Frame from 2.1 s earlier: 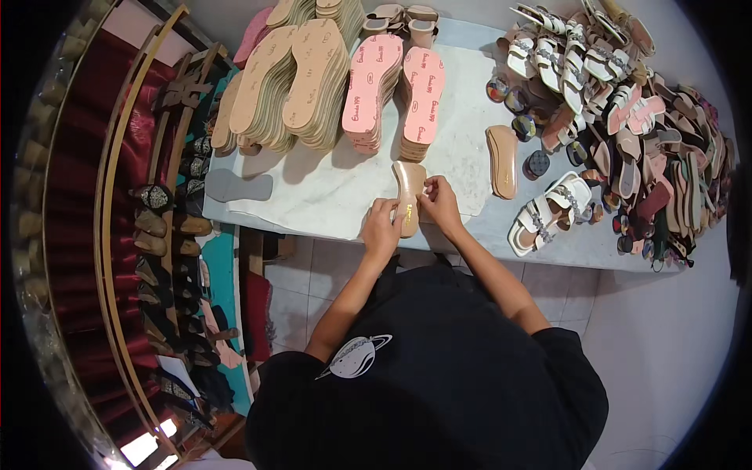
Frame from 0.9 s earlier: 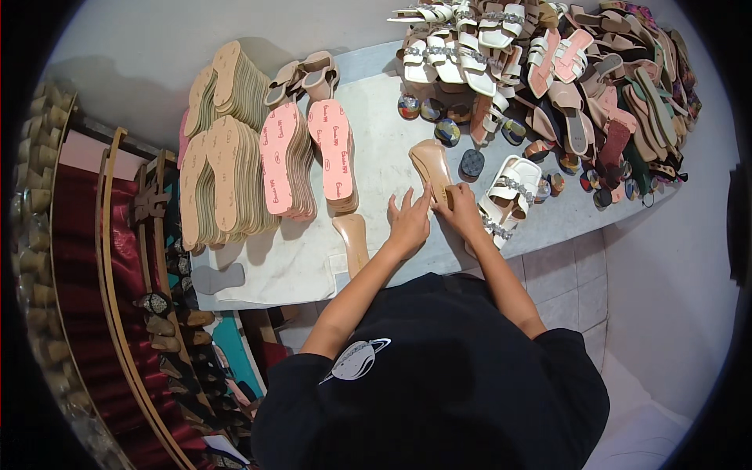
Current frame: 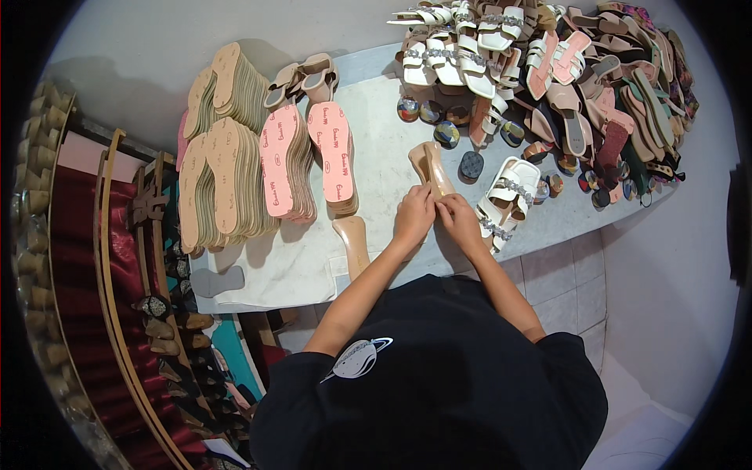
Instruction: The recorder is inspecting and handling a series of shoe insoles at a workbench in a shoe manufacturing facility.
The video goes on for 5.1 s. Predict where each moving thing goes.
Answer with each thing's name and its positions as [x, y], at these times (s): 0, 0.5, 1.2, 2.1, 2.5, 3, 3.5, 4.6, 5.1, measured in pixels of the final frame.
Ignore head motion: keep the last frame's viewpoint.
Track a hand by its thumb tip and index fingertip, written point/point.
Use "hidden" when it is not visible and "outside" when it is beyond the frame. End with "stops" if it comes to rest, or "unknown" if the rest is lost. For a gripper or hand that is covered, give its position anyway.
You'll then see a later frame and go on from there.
tan insole with gold logo: [437, 174] [436, 176] [433, 178] [363, 250] [356, 247] stops
left hand: [431, 196]/[429, 185] [425, 216]/[427, 207] [432, 199]/[432, 193] [370, 273]/[361, 259] [362, 269]/[354, 257] [364, 270]/[355, 258] [363, 272]/[352, 256] [364, 274]/[360, 257] [365, 274]/[361, 258]
right hand: [440, 206]/[440, 203] [437, 206]/[439, 207] [434, 214]/[434, 206] [369, 232]/[368, 213] [360, 225]/[362, 209] [361, 225]/[363, 209] [363, 228]/[363, 215] [384, 286]/[387, 276] [388, 293]/[389, 287]

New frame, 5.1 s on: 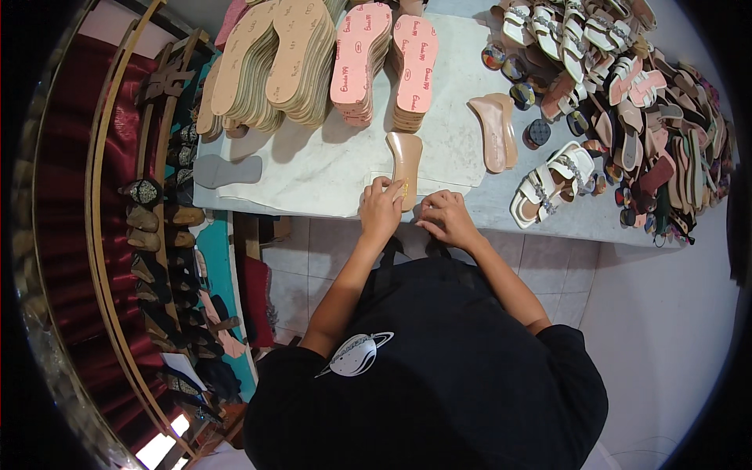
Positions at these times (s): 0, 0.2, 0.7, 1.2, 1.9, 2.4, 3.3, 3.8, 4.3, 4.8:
pinkish beige glossy insole: [491, 134] [491, 134] [491, 134] [491, 134] [490, 131] [486, 133] [468, 154] [413, 174] [406, 167] [406, 168]
left hand: [400, 201]/[402, 183] [399, 201]/[401, 182] [399, 200]/[401, 181] [402, 198]/[402, 179] [435, 171]/[437, 154] [471, 167]/[476, 138] [450, 179]/[447, 170] [402, 201]/[398, 193] [397, 195]/[392, 185] [396, 194]/[391, 185]
right hand: [421, 228]/[424, 222] [422, 232]/[425, 226] [444, 237]/[445, 230] [482, 165]/[481, 158] [495, 158]/[498, 143] [486, 164]/[502, 142] [474, 155]/[473, 155] [428, 146]/[427, 145] [417, 138]/[420, 132] [420, 140]/[421, 133]

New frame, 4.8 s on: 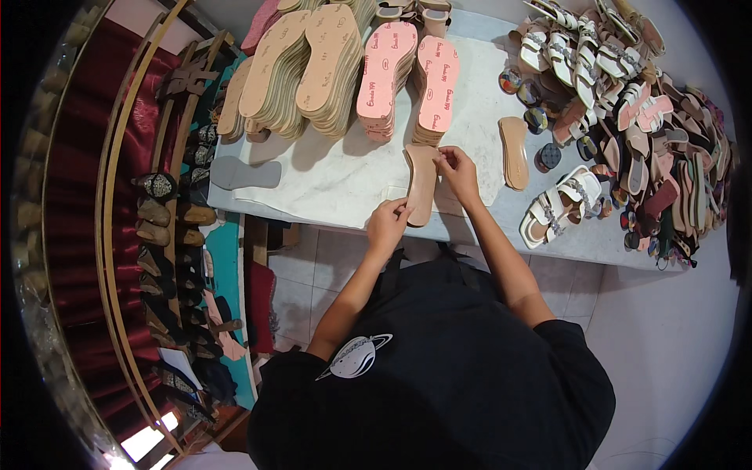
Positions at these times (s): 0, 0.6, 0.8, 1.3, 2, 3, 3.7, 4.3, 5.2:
left hand: [411, 209]/[406, 201] [411, 211]/[406, 201] [412, 212]/[407, 201] [418, 204]/[413, 192] [499, 188]/[505, 170] [507, 175]/[502, 164] [511, 158]/[508, 151] [505, 173]/[505, 162] [501, 184]/[506, 162]
right hand: [437, 158]/[438, 152] [436, 162]/[440, 158] [436, 163]/[440, 159] [441, 162]/[447, 155] [507, 179]/[520, 168] [541, 166]/[538, 166] [522, 167]/[518, 166] [513, 169]/[510, 168] [525, 158]/[522, 158]

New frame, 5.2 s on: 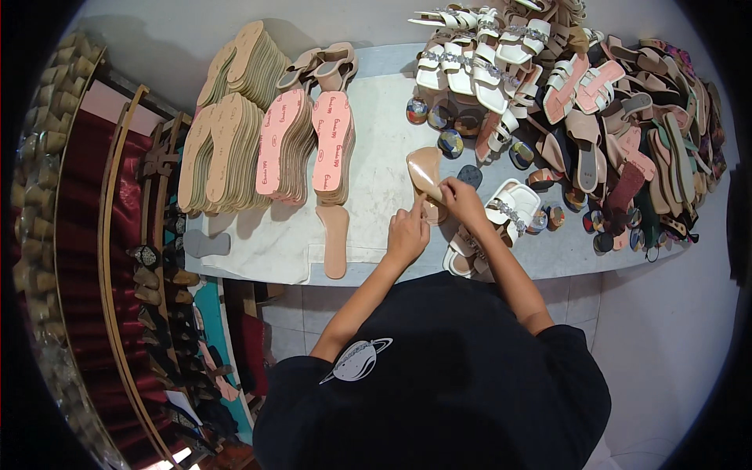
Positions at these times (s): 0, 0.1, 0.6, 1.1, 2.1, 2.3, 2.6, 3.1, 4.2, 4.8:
tan insole with gold logo: [424, 177] [427, 172] [424, 178] [431, 182] [321, 236] [307, 239] [303, 243] stops
tan insole with gold logo: [432, 210] [432, 210] [432, 210] [432, 210] [432, 210] [432, 210] [432, 210] [432, 210] [432, 210] [421, 184]
left hand: [422, 221]/[423, 197] [420, 213]/[416, 193] [414, 172]/[410, 180] [424, 174]/[426, 179] [328, 265]/[322, 253] [313, 264]/[307, 254] [310, 264]/[304, 251] [310, 267]/[302, 251] [315, 260]/[315, 224] [410, 239]/[412, 211]
right hand: [443, 188]/[442, 188] [448, 177]/[448, 177] [433, 201]/[435, 198] [426, 201]/[432, 185] [333, 227]/[335, 223] [317, 230]/[325, 222] [313, 235]/[320, 225] [314, 236]/[317, 229] [322, 238]/[317, 217] [431, 228]/[434, 214]

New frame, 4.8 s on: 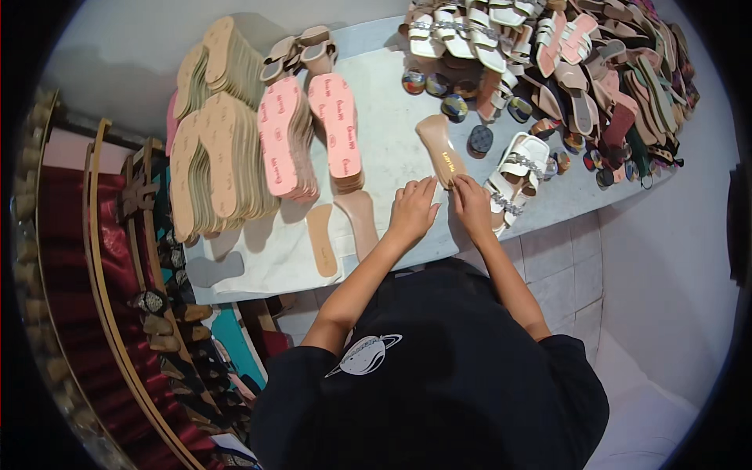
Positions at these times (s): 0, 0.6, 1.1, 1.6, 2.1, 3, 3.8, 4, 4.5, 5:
tan insole with gold logo: [441, 150] [439, 150] [441, 144] [439, 145] [444, 149] [449, 153] [413, 191] [371, 216] [319, 241] [321, 239]
left hand: [437, 208]/[435, 179] [443, 194]/[443, 181] [448, 187]/[447, 177] [442, 169]/[434, 173] [447, 168]/[440, 171] [423, 143]/[425, 151] [401, 220]/[396, 208] [369, 242]/[359, 226] [325, 261]/[317, 253] [329, 257]/[323, 250]
right hand: [455, 193]/[455, 179] [453, 188]/[456, 171] [452, 188]/[456, 170] [451, 185]/[455, 169] [456, 162]/[457, 154] [457, 147]/[458, 149] [423, 173]/[417, 173] [381, 193]/[377, 189] [324, 212]/[321, 202] [333, 208]/[327, 199]

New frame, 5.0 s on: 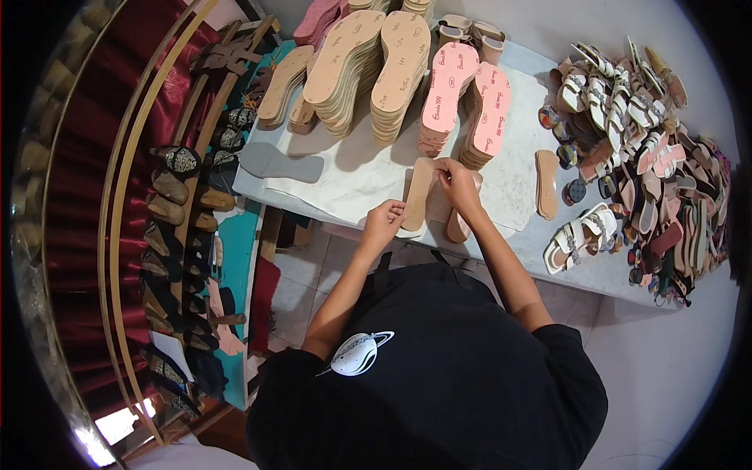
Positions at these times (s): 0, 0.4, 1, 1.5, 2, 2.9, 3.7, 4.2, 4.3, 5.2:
tan insole with gold logo: [546, 183] [546, 183] [546, 183] [546, 183] [546, 183] [546, 183] [543, 180] [545, 176] [546, 174] [554, 168]
left hand: [407, 215]/[403, 207] [408, 217]/[405, 209] [409, 214]/[404, 208] [408, 213]/[403, 208] [407, 218]/[404, 203] [499, 224]/[501, 212] [525, 222]/[533, 211] [534, 217]/[540, 207] [533, 217]/[536, 209] [540, 183]/[539, 171]
right hand: [440, 174]/[438, 164] [441, 177]/[438, 171] [440, 176]/[436, 172] [438, 175]/[434, 170] [441, 173]/[438, 164] [525, 219]/[529, 208] [536, 211]/[540, 205] [547, 202]/[548, 201] [551, 199]/[551, 199] [550, 203]/[559, 190]

